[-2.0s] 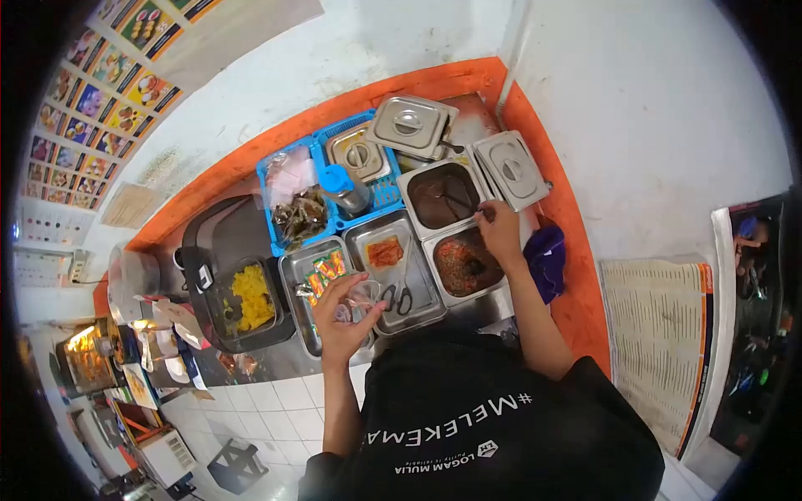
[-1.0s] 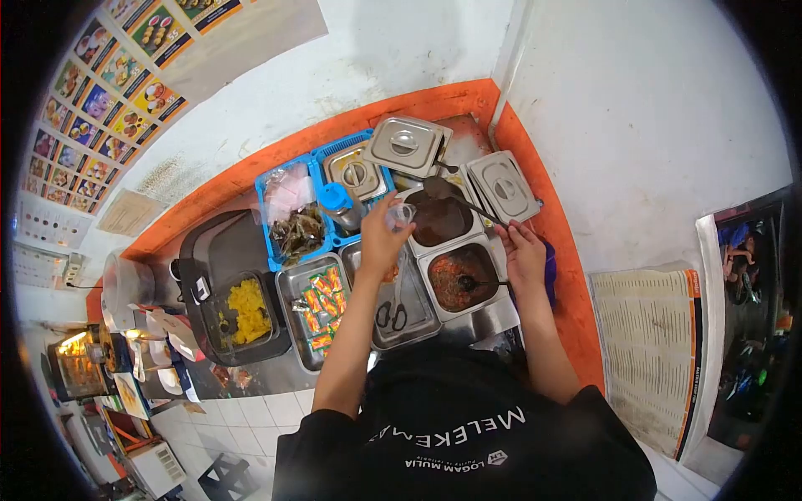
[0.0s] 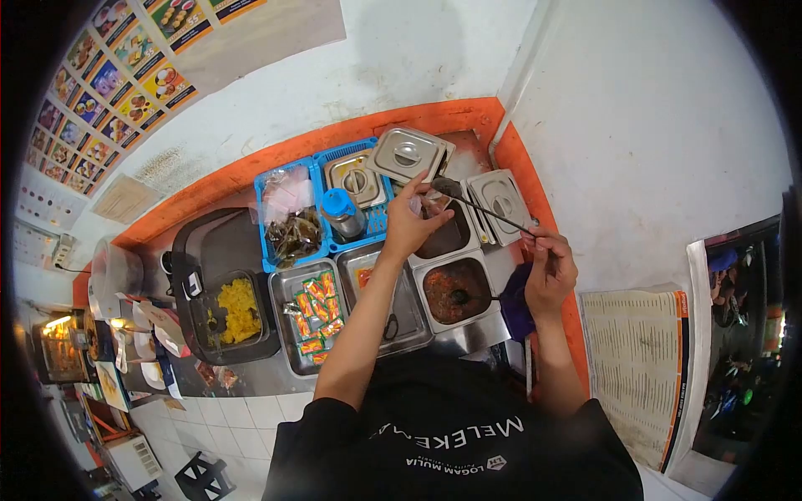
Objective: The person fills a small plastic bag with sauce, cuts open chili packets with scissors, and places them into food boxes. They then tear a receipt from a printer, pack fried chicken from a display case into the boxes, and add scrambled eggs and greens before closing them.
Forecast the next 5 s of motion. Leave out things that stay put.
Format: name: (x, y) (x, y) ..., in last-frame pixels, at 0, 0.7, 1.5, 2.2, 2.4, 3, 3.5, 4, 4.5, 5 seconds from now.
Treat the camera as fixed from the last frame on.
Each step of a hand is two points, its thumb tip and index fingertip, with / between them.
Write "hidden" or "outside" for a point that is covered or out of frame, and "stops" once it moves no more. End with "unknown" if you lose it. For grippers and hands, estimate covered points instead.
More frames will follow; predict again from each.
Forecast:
black long-handled ladle: (482, 209) (471, 227) (441, 242) stops
small clear plastic sauce bag: (434, 204) (419, 219) (423, 266) (284, 336) (256, 384) (219, 393) (232, 396) (231, 387) (230, 378) (230, 378)
small clear plastic sauce bag: hidden hidden hidden hidden hidden hidden hidden (194, 414) (221, 379) (291, 352)
spare empty plastic bags: hidden hidden (363, 276) (216, 390) (204, 419) (180, 429) (194, 428) (198, 420) (226, 401) (282, 379)
left hand: (450, 214)/(425, 171) (428, 226)/(413, 187) (393, 269)/(389, 247) (225, 388)/(217, 376) (210, 414)/(205, 408) (181, 419)/(175, 413) (197, 420)/(191, 414) (197, 413)/(195, 408) (232, 396)/(226, 389) (296, 350)/(291, 351)
right hand: (539, 243)/(539, 238) (505, 251)/(503, 248) (428, 266)/(434, 263) (235, 382)/(235, 376) (214, 404)/(213, 399) (182, 418)/(179, 413) (203, 413)/(198, 407) (199, 417)/(196, 410) (233, 390)/(239, 385) (303, 356)/(313, 352)

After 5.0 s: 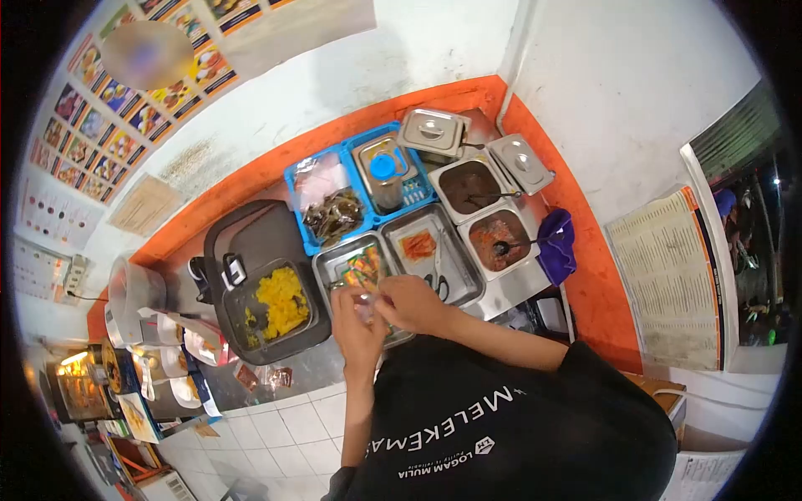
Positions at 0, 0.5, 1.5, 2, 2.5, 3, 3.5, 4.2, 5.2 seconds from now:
black long-handled ladle: (484, 198) (484, 198) (485, 189) (509, 158) (519, 140) (528, 138) (513, 161) hidden hidden
small clear plastic sauce bag: (366, 303) (446, 267) (416, 216) (460, 173) (467, 163) (472, 157) (469, 171) (411, 233) (236, 447)
spare empty plastic bags: (359, 335) (452, 265) hidden hidden hidden hidden hidden (385, 250) (219, 479)
left hand: (373, 298)/(367, 299) (469, 264)/(470, 238) (444, 211)/(421, 179) (482, 174)/(460, 141) (491, 160)/(462, 127) (493, 155)/(470, 121) (487, 168)/(463, 133) (403, 242)/(375, 193) (219, 467)/(205, 460)
right hand: (378, 305)/(387, 302) (468, 247)/(468, 243) (518, 198)/(514, 196) (555, 175)/(551, 173) (569, 156)/(565, 153) (577, 164)/(574, 159) (557, 181)/(554, 179) (418, 228)/(412, 224) (215, 461)/(214, 456)

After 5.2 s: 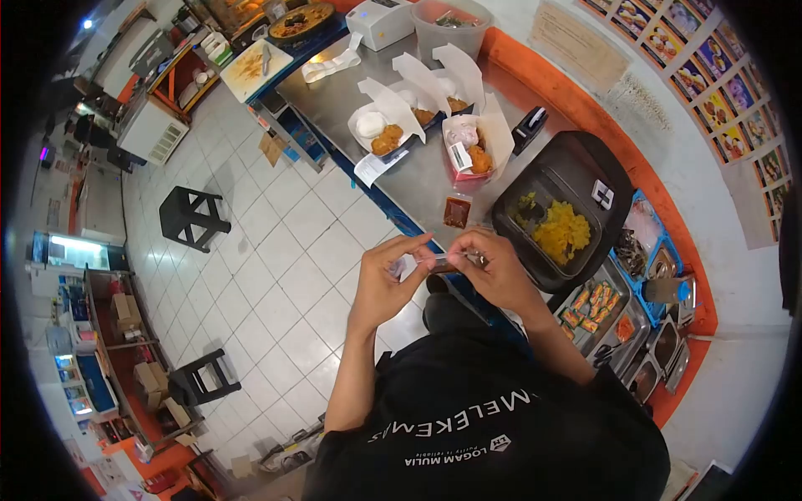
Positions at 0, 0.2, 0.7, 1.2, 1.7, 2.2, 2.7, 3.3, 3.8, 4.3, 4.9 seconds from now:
small clear plastic sauce bag: (441, 262) (421, 242) (443, 232) (450, 217) (456, 221) stops
spare empty plastic bags: (401, 267) (390, 236) (423, 193) (390, 160) (374, 151) (494, 302) (639, 290) hidden hidden hidden hidden
small white order label: (460, 157) (460, 157) (460, 157) (460, 157) (460, 157) (460, 157) (460, 157) (467, 157) (411, 187) (438, 174) (441, 174)
left hand: (430, 263)/(434, 238) (419, 234)/(420, 211) (437, 206)/(441, 189) (397, 154)/(402, 153) (380, 145)/(396, 143) (388, 157)/(402, 158) (413, 146)/(416, 149) (463, 146)/(473, 142) (451, 149)/(453, 150) (457, 152)/(462, 152) (457, 40)/(462, 41)
right hand: (452, 259)/(457, 255) (424, 234)/(429, 229) (460, 223)/(463, 224) (464, 187)/(467, 188) (369, 157)/(378, 157) (492, 301)/(493, 302) (639, 280)/(640, 289) (469, 165)/(482, 159) (422, 186)/(431, 181) (448, 176)/(461, 173) (465, 178)/(466, 181)

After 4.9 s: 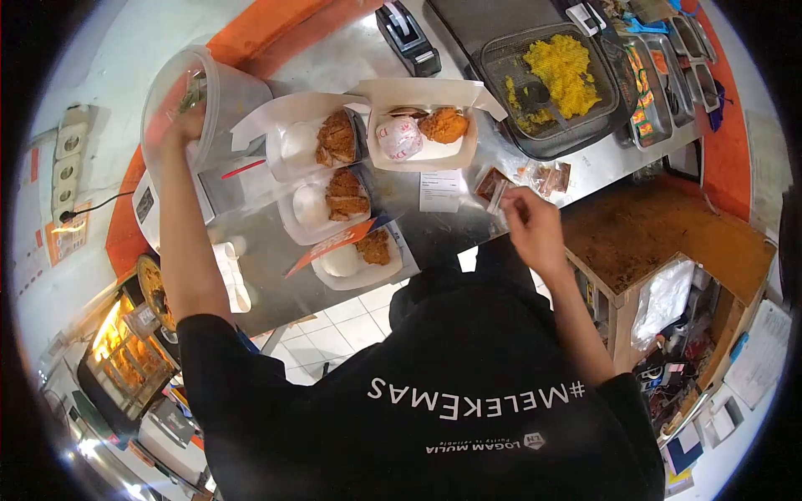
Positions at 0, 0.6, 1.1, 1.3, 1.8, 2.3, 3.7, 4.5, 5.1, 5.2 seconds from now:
cream food box with red logo: (421, 132) (421, 132) (423, 131) (437, 132) (439, 132) (439, 132) (439, 132) (436, 140) (449, 135) (449, 135)
thin red pen-like tool: (244, 168) (244, 168) (244, 168) (244, 168) (244, 168) (228, 206) (463, 187) hidden hidden hidden
left hand: (216, 108)/(218, 99) (213, 115)/(212, 105) (455, 257)/(446, 222) (439, 223)/(392, 183) (226, 247)/(232, 234) (221, 225)/(221, 220) (427, 239)/(422, 204) (436, 183)/(410, 126) (433, 159)/(402, 125) (437, 170)/(402, 126)
right hand: (507, 204)/(507, 200) (518, 194)/(515, 171) (471, 148)/(478, 144) (493, 141)/(494, 135) (500, 159)/(502, 154) (489, 213)/(486, 194) (450, 202)/(460, 200) (466, 171)/(472, 129) (488, 135)/(486, 110) (484, 143)/(485, 111)

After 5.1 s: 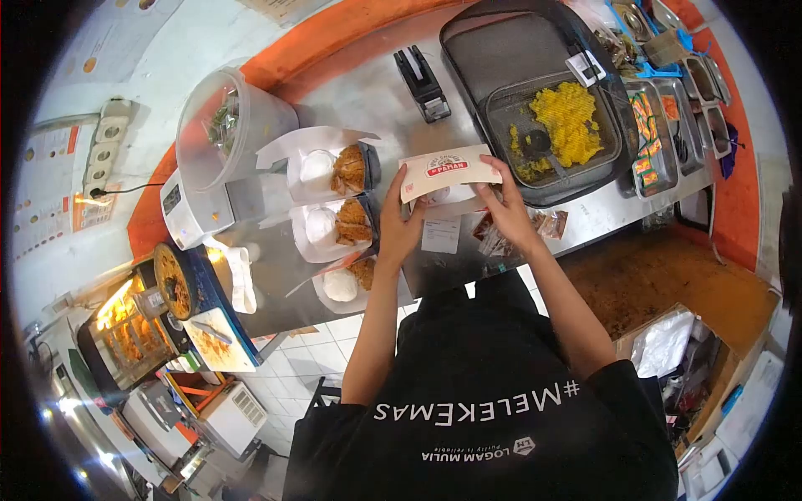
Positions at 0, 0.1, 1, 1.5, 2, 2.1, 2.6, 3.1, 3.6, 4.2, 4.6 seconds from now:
long printed receipt strip: (239, 276) (239, 276) (239, 276) (239, 276) (239, 276) (239, 276) (239, 276) (241, 284) (232, 294) stops
left hand: (429, 200)/(405, 166) (433, 210)/(405, 167) (426, 220)/(427, 174) (423, 215)/(425, 178) (451, 209)/(452, 169) (452, 208)/(453, 168) (208, 307)/(193, 305) (225, 323)/(212, 305) (204, 318)/(195, 308) (196, 320)/(181, 302) (197, 319)/(179, 300)
right hand: (479, 182)/(481, 158) (476, 189)/(481, 159) (487, 209)/(477, 178) (492, 202)/(478, 179) (490, 207)/(471, 182) (494, 208)/(468, 190) (455, 216)/(454, 205) (235, 324)/(231, 297) (214, 329)/(210, 305) (213, 333)/(210, 317) (215, 330)/(212, 319)

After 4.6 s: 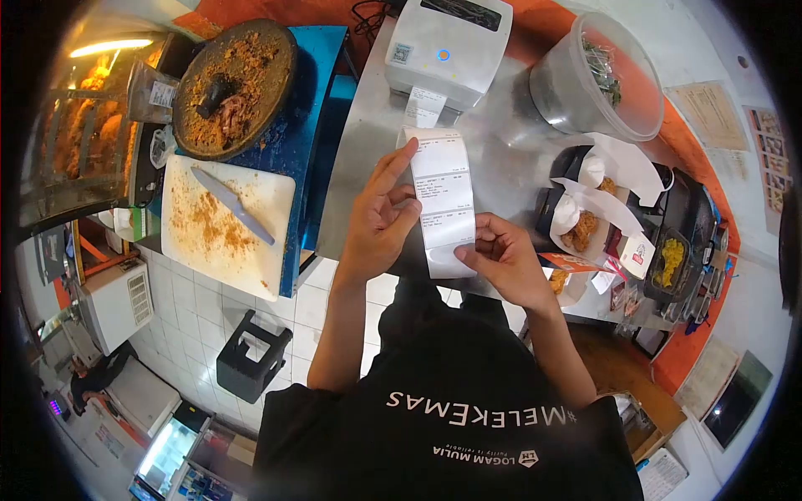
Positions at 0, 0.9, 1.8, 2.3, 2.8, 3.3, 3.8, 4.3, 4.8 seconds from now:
long printed receipt strip: (442, 190) (439, 194) (445, 186) (442, 185) (439, 182) (434, 182) (430, 180) (430, 178) (426, 173)
left hand: (418, 205)/(414, 141) (427, 199)/(406, 138) (437, 237)/(397, 166) (441, 233)/(406, 162) (424, 187)/(392, 136) (420, 180)/(398, 136) (417, 164)/(393, 124) (418, 164)/(400, 124) (420, 157)/(420, 138)
right hand: (460, 253)/(455, 229) (461, 250)/(459, 244) (466, 224)/(467, 210) (465, 204)/(463, 196) (460, 210)/(459, 204) (451, 198)/(452, 196) (446, 183)/(445, 182) (442, 163)/(439, 164) (443, 162)/(441, 158)

